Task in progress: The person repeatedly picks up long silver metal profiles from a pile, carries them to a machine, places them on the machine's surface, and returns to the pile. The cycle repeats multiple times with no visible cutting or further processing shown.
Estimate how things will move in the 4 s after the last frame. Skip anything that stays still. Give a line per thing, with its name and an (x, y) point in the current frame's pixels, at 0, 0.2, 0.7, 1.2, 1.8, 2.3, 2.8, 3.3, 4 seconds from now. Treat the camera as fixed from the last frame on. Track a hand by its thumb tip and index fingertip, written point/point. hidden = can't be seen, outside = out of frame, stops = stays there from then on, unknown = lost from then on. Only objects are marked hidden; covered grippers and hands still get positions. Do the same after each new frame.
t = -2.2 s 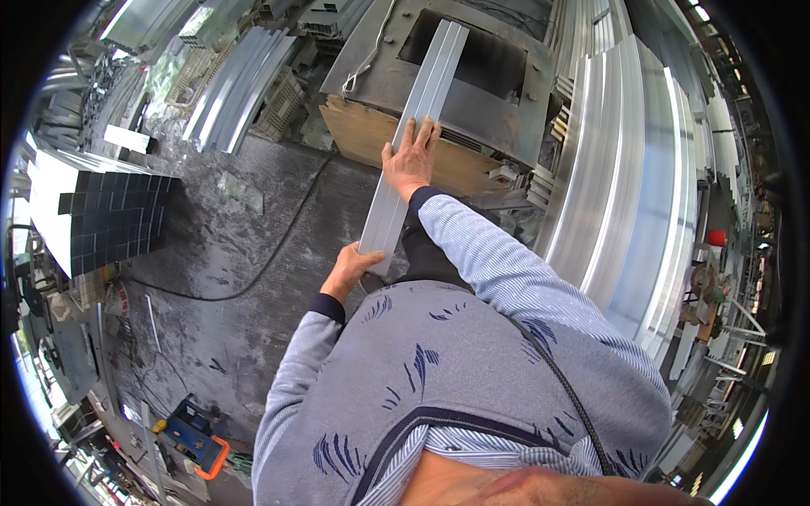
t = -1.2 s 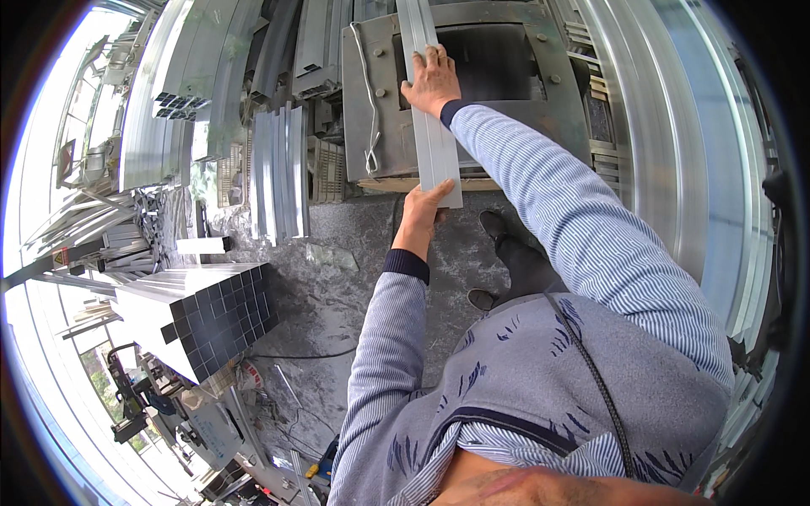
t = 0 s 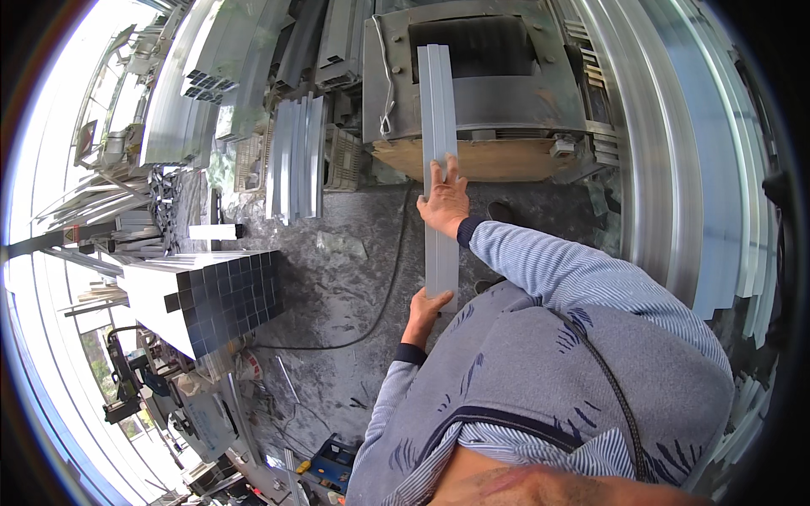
long silver metal profile: (440, 175) (435, 143) (442, 63) (440, 121) (440, 175) (432, 83) (439, 91) (442, 150) (449, 203)
left hand: (450, 290)/(447, 287) (443, 264)/(449, 259) (465, 141)/(431, 134) (464, 236)/(433, 223) (461, 291)/(434, 282) (456, 170)/(423, 157) (461, 188)/(427, 174) (462, 262)/(431, 249) (461, 310)/(432, 297)
right hand: (423, 198)/(436, 160) (419, 153)/(437, 115) (424, 65)/(433, 34) (425, 151)/(428, 114) (426, 219)/(431, 179) (414, 93)/(421, 61) (421, 106)/(428, 73) (424, 179)/(431, 141) (432, 232)/(441, 191)

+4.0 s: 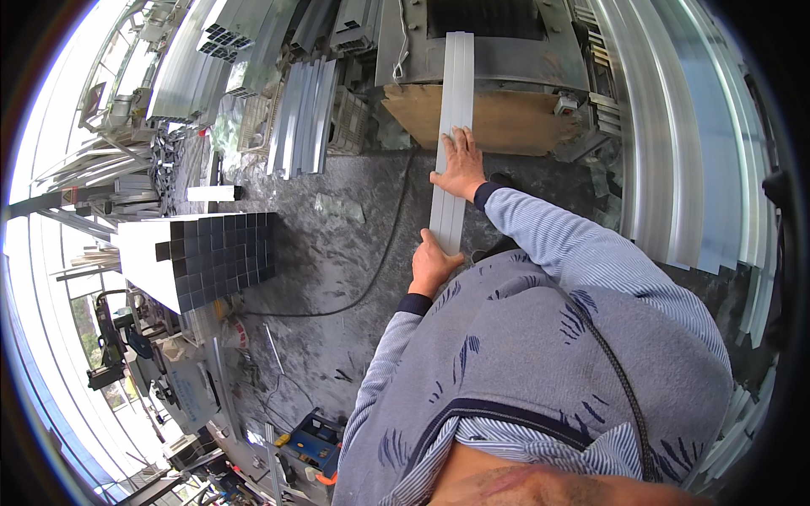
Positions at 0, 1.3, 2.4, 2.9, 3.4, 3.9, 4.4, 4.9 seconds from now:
long silver metal profile: (454, 144) (453, 160) (449, 75) (448, 46) (451, 97) (451, 127) (447, 60) (451, 33)
left hand: (461, 254)/(431, 240) (440, 244)/(445, 245) (460, 152)/(457, 154) (460, 112)/(457, 116) (464, 198)/(461, 199) (460, 237)/(456, 235) (445, 128)/(463, 135) (469, 117)/(436, 106)
right hand: (436, 173)/(448, 134) (452, 194)/(463, 184) (431, 85)/(440, 52) (430, 53)/(436, 24) (437, 129)/(441, 93) (435, 171)/(441, 131) (436, 61)/(456, 31) (435, 49)/(445, 19)

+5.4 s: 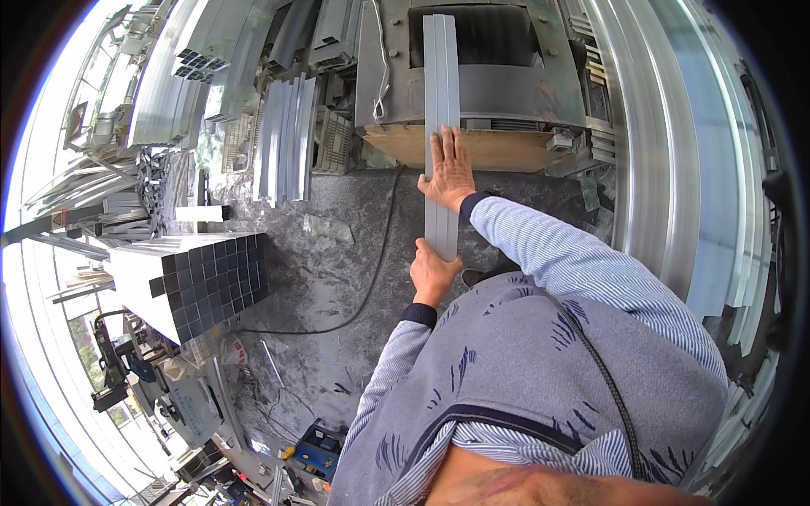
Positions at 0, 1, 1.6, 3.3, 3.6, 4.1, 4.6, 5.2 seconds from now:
long silver metal profile: (442, 137) (438, 32) (440, 138) (488, 417) (499, 440) (492, 459) (471, 481) (457, 498)
left hand: (457, 258)/(427, 248) (455, 126)/(420, 112) (456, 255)/(426, 243) (525, 392)/(533, 397) (518, 413)/(529, 403) (513, 433)/(524, 424) (494, 457)/(509, 451) (465, 475)/(480, 473)
right hand: (425, 176)/(436, 135) (420, 50)/(433, 19) (421, 173)/(433, 131) (473, 240)/(472, 238) (463, 248)/(463, 247) (449, 318)/(448, 316) (413, 380)/(413, 375) (429, 394)/(426, 389)

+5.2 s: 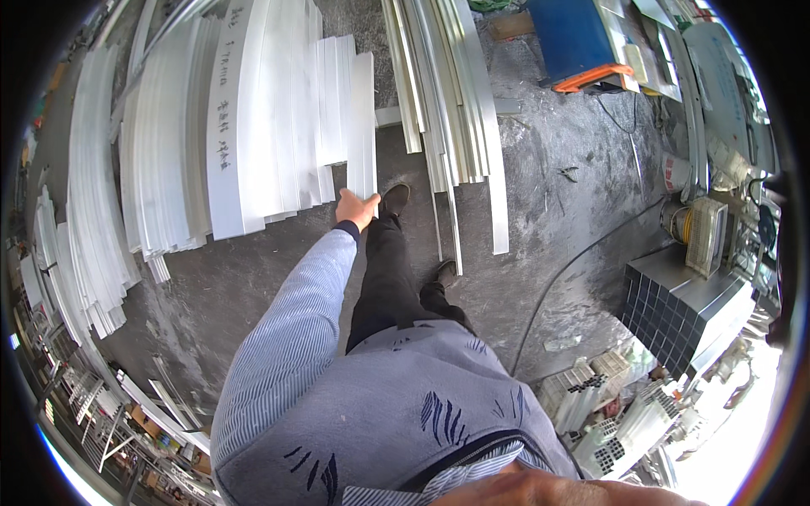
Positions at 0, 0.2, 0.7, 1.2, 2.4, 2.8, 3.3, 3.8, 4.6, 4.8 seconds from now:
long silver metal profile: (362, 130) (351, 99) (353, 86) (352, 97) (353, 104) (353, 104) hidden hidden hidden hidden
left hand: (378, 196)/(348, 196) (368, 163)/(340, 164) (364, 134)/(339, 136) (359, 149)/(334, 147) (396, 202)/(385, 195) (440, 279)/(433, 273) (577, 504)/(590, 504) outside outside (599, 488)/(608, 490)
right hand: (491, 377)/(493, 370) (481, 388)/(484, 382) (461, 412)/(463, 410) (451, 431)/(453, 432) (379, 381)/(381, 380) (400, 399)/(403, 393) (397, 399)/(396, 395) (445, 423)/(444, 420) (491, 456)/(494, 453) (512, 473)/(517, 475)

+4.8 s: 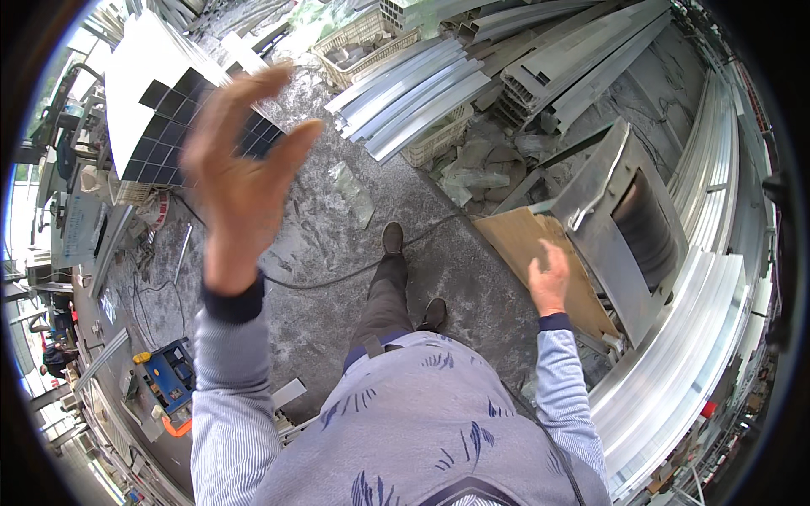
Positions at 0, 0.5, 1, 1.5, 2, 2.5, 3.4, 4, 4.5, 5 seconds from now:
long silver metal profile: hidden (404, 100) (404, 100) (411, 102) (407, 102) (418, 161) (473, 215) (562, 260) (616, 259) (650, 226)
left hand: (318, 128)/(281, 78) (353, 162)/(347, 147) (354, 146)/(350, 140) (372, 158)/(364, 147) (375, 177)/(373, 176) (402, 279)/(403, 274) (406, 345)/(397, 331) (437, 352)/(431, 338) (517, 333)/(512, 317) (610, 286)/(603, 278)
right hand: (535, 262)/(543, 241) (560, 235)/(586, 206) (565, 241)/(594, 214) (561, 240)/(587, 210) (553, 233)/(583, 205) (464, 214)/(478, 202) (444, 248)/(435, 236) (496, 289)/(498, 269) (570, 265)/(569, 257) (625, 212)/(645, 201)

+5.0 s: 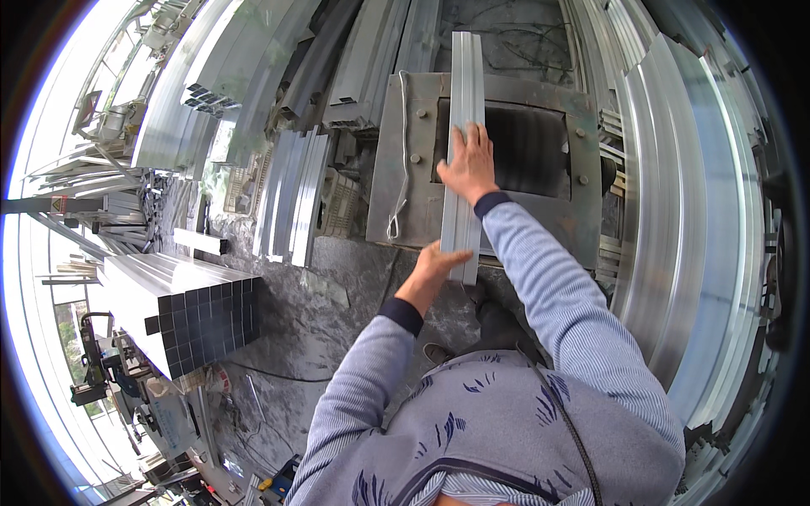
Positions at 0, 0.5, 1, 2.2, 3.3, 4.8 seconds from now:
long silver metal profile: (466, 154) (460, 189) (454, 268) (481, 157) (451, 274) (455, 237)
left hand: (471, 252)/(469, 245) (460, 301)/(457, 289) (447, 376)/(444, 361) (476, 264)/(472, 255) (441, 386)/(437, 374) (449, 357)/(423, 343)
right hand: (444, 162)/(456, 128) (440, 210)/(450, 176) (429, 303)/(441, 271) (458, 167)/(466, 135) (426, 317)/(438, 280) (429, 293)/(440, 258)

